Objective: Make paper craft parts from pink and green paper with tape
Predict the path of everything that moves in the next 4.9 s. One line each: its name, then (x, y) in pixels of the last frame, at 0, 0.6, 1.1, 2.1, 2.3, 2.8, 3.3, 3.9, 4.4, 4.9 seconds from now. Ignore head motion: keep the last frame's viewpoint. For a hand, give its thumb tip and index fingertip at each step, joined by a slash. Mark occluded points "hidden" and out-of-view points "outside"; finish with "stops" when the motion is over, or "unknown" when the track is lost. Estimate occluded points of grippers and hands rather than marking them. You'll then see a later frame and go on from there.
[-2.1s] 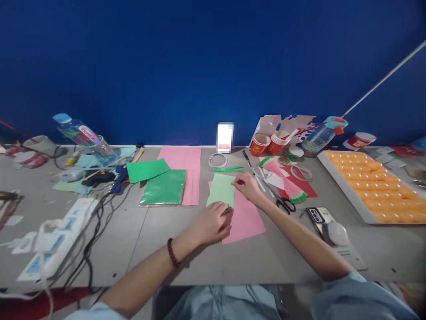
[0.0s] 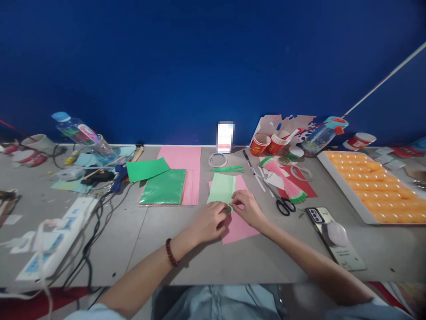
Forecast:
light green paper sheet: (220, 194) (220, 194) (220, 194) (221, 193) (221, 192) (221, 193) (219, 195) (219, 201) (220, 217) (212, 215)
left hand: (224, 224)/(229, 221) (223, 224)/(227, 223) (223, 223)/(227, 222) (227, 223)/(231, 212) (226, 222)/(227, 218) (227, 220)/(231, 211) (227, 220)/(228, 215) (226, 217)/(231, 211) (225, 213)/(228, 199) (224, 206)/(228, 202)
right hand: (232, 203)/(234, 207) (232, 191)/(235, 195) (233, 181)/(235, 184) (235, 195)/(232, 194) (235, 194)/(232, 193) (235, 195)/(232, 194) (234, 197)/(231, 196) (234, 200)/(229, 200) (233, 200)/(224, 197) (233, 202)/(226, 204)

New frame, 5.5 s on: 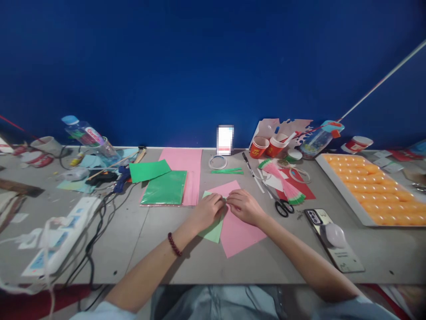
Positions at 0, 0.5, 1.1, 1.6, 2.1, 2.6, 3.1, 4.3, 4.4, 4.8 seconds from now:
light green paper sheet: (212, 215) (211, 215) (211, 214) (216, 216) (221, 223) (223, 226) (224, 226) (228, 222) stops
left hand: (225, 207)/(225, 208) (220, 220)/(219, 222) (213, 230)/(214, 230) (223, 231)/(230, 224) (228, 209)/(224, 199) (228, 210)/(224, 202) (226, 206)/(230, 199) (226, 202)/(223, 194) stops
right hand: (231, 203)/(225, 205) (232, 205)/(225, 205) (231, 202)/(224, 196) (226, 207)/(225, 198) (229, 206)/(224, 197) (227, 208)/(223, 197) (231, 201)/(230, 199) (233, 199)/(233, 200) stops

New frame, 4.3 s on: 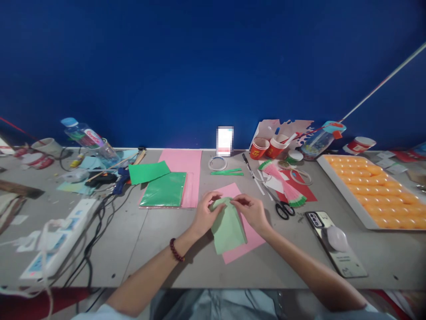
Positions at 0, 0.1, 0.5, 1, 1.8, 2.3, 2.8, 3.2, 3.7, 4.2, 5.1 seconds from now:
light green paper sheet: (227, 225) (226, 225) (225, 226) (226, 227) (229, 229) (228, 229) (225, 226) (220, 226) (214, 214) (217, 212) (215, 223)
left hand: (225, 204)/(222, 197) (225, 204)/(222, 196) (223, 203)/(221, 196) (224, 204)/(222, 198) (226, 206)/(224, 202) (226, 206)/(225, 203) (223, 203)/(221, 199) (221, 204)/(219, 198) (213, 195)/(211, 191) (211, 192)/(208, 188) (218, 194)/(220, 192)
right hand: (232, 201)/(233, 202) (233, 200)/(233, 202) (233, 202)/(232, 203) (233, 201)/(233, 203) (232, 200)/(234, 199) (232, 202)/(234, 202) (233, 201)/(236, 202) (233, 199)/(234, 198) (225, 213)/(230, 212) (231, 206)/(233, 200) (230, 216)/(225, 200)

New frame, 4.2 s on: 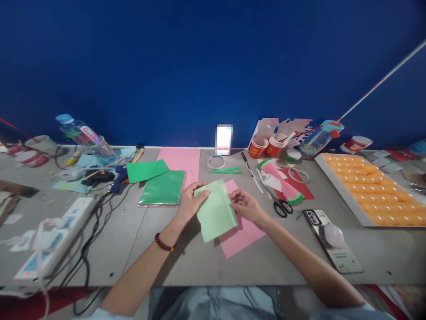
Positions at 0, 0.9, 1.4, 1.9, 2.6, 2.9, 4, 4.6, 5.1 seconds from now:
light green paper sheet: (216, 211) (214, 221) (222, 220) (219, 223) (219, 224) (220, 223) (221, 223) (220, 223) (224, 221)
left hand: (210, 191)/(207, 187) (217, 192)/(219, 191) (225, 190)/(227, 185) (223, 193)/(222, 198) (223, 193)/(221, 197) stops
right hand: (230, 204)/(232, 199) (229, 214)/(224, 198) (224, 188)/(225, 192) (224, 190)/(226, 193) stops

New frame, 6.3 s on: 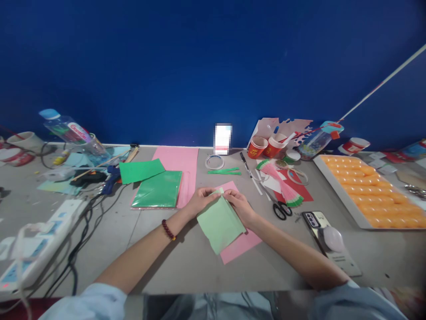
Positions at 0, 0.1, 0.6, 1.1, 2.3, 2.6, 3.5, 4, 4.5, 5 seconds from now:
light green paper sheet: (220, 224) (220, 223) (221, 223) (220, 219) (220, 221) (220, 220) (220, 218) (220, 217) stops

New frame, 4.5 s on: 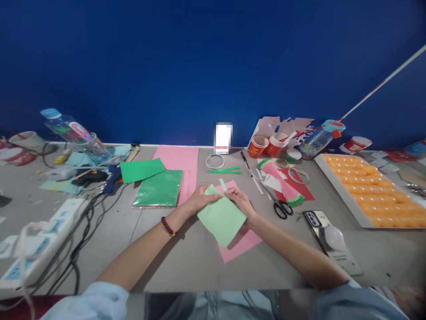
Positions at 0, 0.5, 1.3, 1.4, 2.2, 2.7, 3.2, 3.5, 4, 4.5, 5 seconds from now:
light green paper sheet: (222, 216) (221, 214) (220, 197) (220, 197) (219, 196) (219, 196) (219, 195) (218, 195) (217, 188) stops
left hand: (223, 196)/(218, 194) (220, 192)/(218, 190) (221, 193)/(221, 185) (221, 191)/(220, 186) (221, 191)/(218, 187) (220, 191)/(217, 187) (219, 190)/(216, 185) (219, 189)/(216, 186) (214, 185)/(216, 186) (217, 189)/(216, 186) (217, 189)/(216, 186)
right hand: (226, 192)/(227, 196) (226, 193)/(228, 196) (235, 185)/(234, 191) stops

